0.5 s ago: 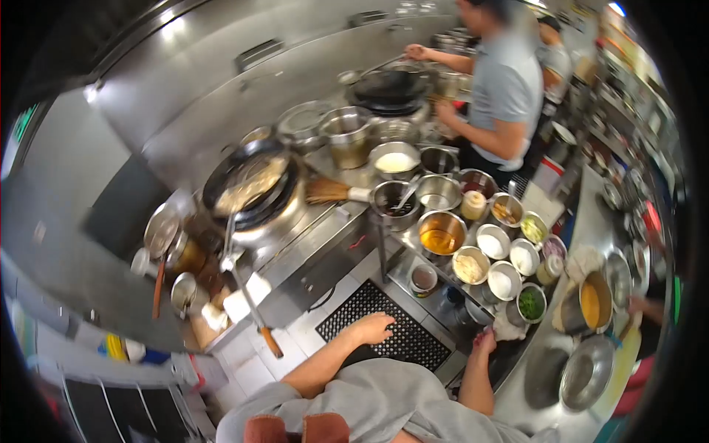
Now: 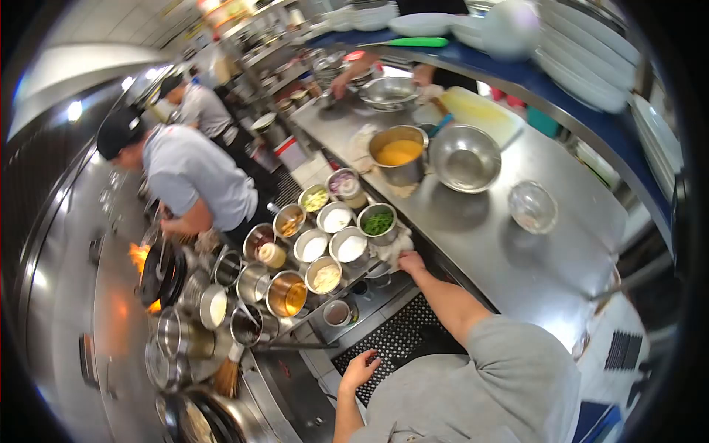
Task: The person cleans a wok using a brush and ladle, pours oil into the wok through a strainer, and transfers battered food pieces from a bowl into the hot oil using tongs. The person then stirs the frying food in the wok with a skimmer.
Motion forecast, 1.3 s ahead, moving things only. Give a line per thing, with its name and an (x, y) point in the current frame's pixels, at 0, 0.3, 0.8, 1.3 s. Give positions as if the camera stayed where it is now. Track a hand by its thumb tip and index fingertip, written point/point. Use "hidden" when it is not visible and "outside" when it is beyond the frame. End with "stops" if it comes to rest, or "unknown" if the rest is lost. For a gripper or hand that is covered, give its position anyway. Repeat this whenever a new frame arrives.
left hand: (380, 360)/(375, 351) (396, 350)/(396, 341) (422, 292)/(416, 282) (403, 259)/(395, 258)
right hand: (399, 261)/(399, 257) (404, 267)/(408, 272) (465, 245)/(466, 245) (460, 254)/(461, 253)

